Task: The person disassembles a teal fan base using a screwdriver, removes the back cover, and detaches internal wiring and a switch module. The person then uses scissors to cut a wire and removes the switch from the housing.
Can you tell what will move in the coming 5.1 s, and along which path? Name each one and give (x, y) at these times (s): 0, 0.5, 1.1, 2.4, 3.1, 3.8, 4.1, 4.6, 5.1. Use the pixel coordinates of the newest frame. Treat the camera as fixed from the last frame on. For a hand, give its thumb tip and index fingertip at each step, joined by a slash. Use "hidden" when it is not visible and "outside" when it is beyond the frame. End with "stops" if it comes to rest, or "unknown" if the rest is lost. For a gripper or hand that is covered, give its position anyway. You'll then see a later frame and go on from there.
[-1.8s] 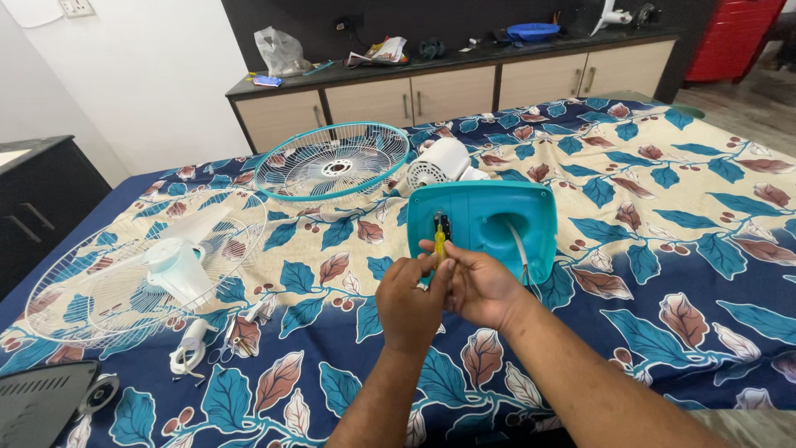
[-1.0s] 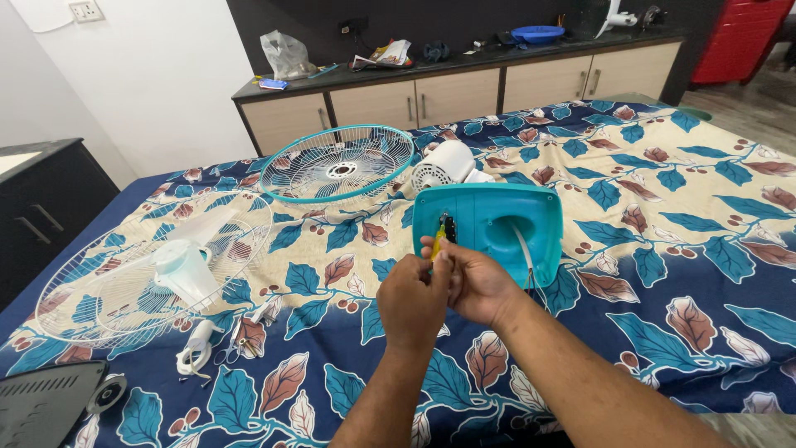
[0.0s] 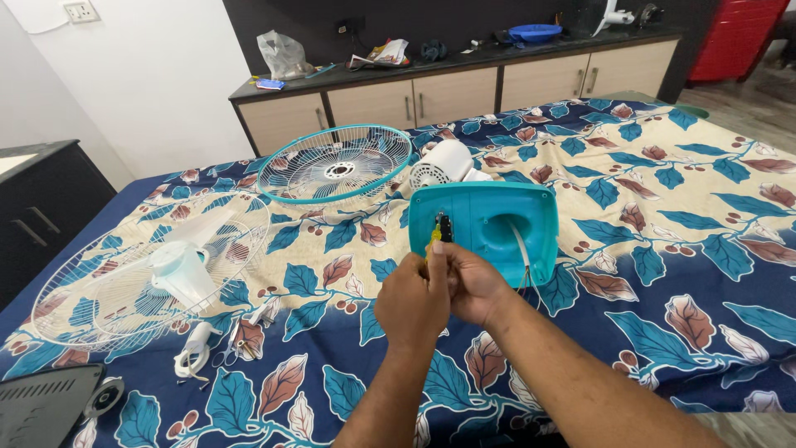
yellow-handled screwdriver: (435, 239) (436, 239) (437, 247) (583, 242) (569, 258) stops
left hand: (438, 248)/(433, 277) (433, 250)/(439, 271) (436, 258)/(441, 283) (449, 235)/(433, 216) (449, 215)/(442, 219) (443, 208)/(437, 222) (449, 216)/(441, 212) (448, 212)/(438, 217) (438, 210)/(440, 224)
right hand: (435, 239)/(432, 251) (440, 245)/(421, 244) (448, 243)/(433, 251) (554, 242)/(577, 239) (546, 257)/(553, 252) stops

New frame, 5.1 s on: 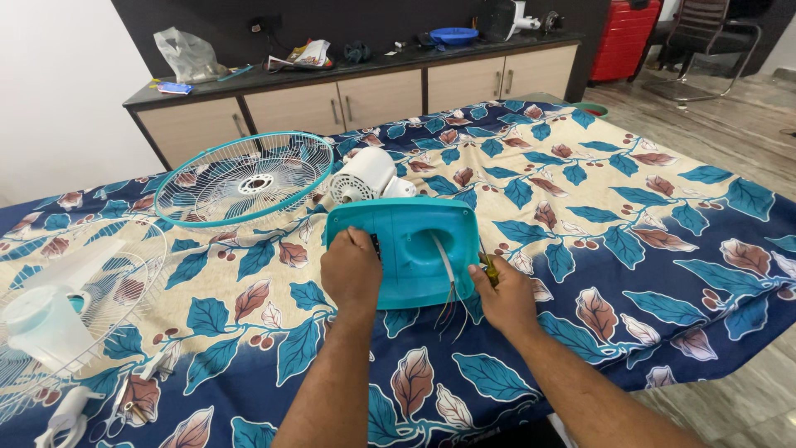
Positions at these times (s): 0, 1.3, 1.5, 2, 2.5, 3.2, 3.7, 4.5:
yellow-handled screwdriver: (490, 269) (491, 268) (490, 268) (490, 267) (492, 268) (492, 267) (503, 274) (442, 303)
black switch module with white buttons: (374, 246) (375, 245) (374, 246) (373, 249) (373, 245) (373, 246) (371, 256) (405, 326)
left hand: (355, 226)/(359, 241) (365, 233)/(360, 250) (362, 230)/(361, 245) (360, 234)/(367, 240) (375, 253)/(377, 253) (372, 252)/(379, 260) (373, 267)/(380, 268) (402, 360)/(400, 356)
right hand: (471, 267)/(477, 259) (472, 266)/(477, 260) (472, 267)/(477, 261) (472, 267)/(477, 261) (472, 267)/(478, 262) (472, 267)/(478, 263) (478, 270)/(499, 287) (415, 314)/(427, 314)

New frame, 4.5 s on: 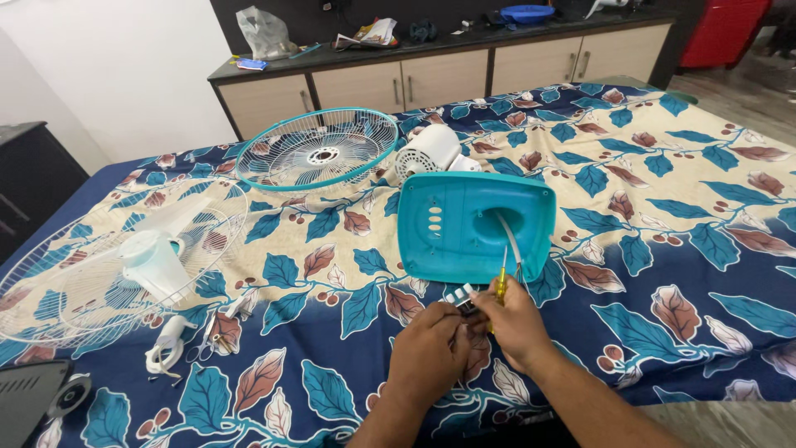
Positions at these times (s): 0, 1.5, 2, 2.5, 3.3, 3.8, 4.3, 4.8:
yellow-handled screwdriver: (501, 283) (288, 336) (282, 343) (329, 301) (365, 303) (363, 306) (370, 303) (366, 309)
black switch module with white buttons: (464, 300) (253, 357) (245, 364) (280, 331) (321, 326) stops
left hand: (462, 329)/(460, 326) (192, 372)/(199, 368) (156, 398)/(141, 393) (284, 349)/(260, 315) (318, 339)/(303, 315) (313, 335)/(308, 321) (326, 340)/(297, 315) (325, 338)/(290, 316)
right hand: (474, 290)/(485, 292) (275, 363)/(290, 344) (268, 369)/(286, 351) (306, 328)/(316, 313) (334, 323)/(348, 313) (337, 329)/(350, 309) (342, 315)/(360, 301) (329, 330)/(358, 313)

